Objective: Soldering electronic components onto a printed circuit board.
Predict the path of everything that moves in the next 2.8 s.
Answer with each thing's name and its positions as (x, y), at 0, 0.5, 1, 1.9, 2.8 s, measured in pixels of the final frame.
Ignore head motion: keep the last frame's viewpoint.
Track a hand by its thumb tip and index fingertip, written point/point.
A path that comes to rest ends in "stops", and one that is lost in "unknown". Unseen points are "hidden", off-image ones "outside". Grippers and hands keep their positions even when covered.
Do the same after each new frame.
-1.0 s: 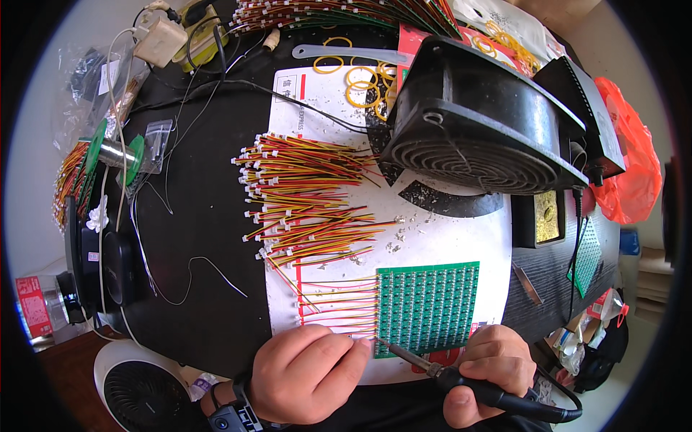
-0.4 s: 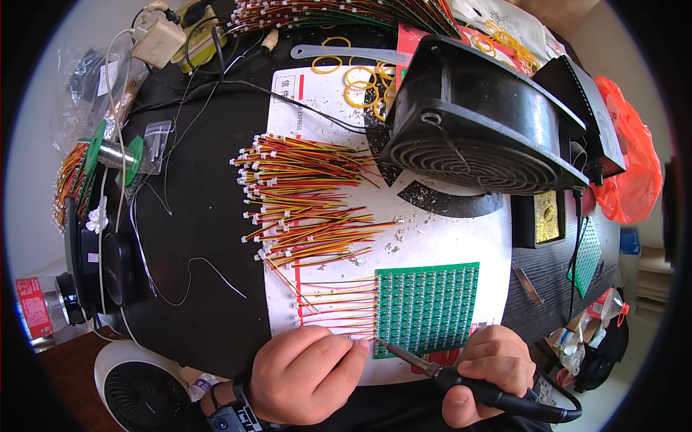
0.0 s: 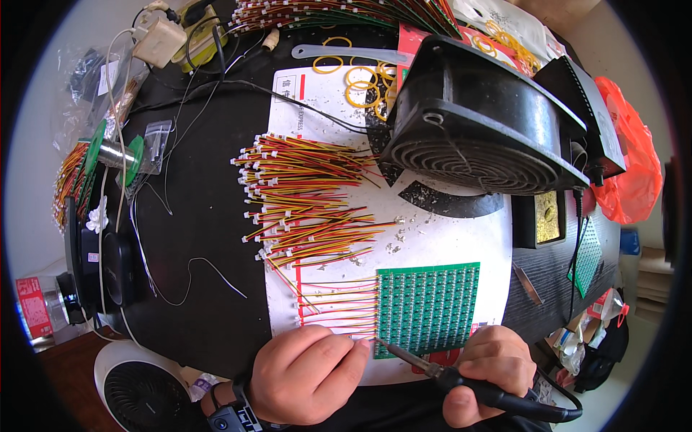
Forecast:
black-handled soldering iron: (478, 389) (482, 391) (480, 390) (491, 390) (617, 269)
left hand: (344, 353)/(365, 342) (350, 353)/(367, 346) (348, 352)/(364, 346) (347, 352)/(363, 344) (368, 355)/(367, 349)
right hand: (430, 391)/(452, 366) (434, 393)/(455, 368) (432, 389)/(460, 364) (468, 401)/(487, 369) (607, 246)/(626, 213)

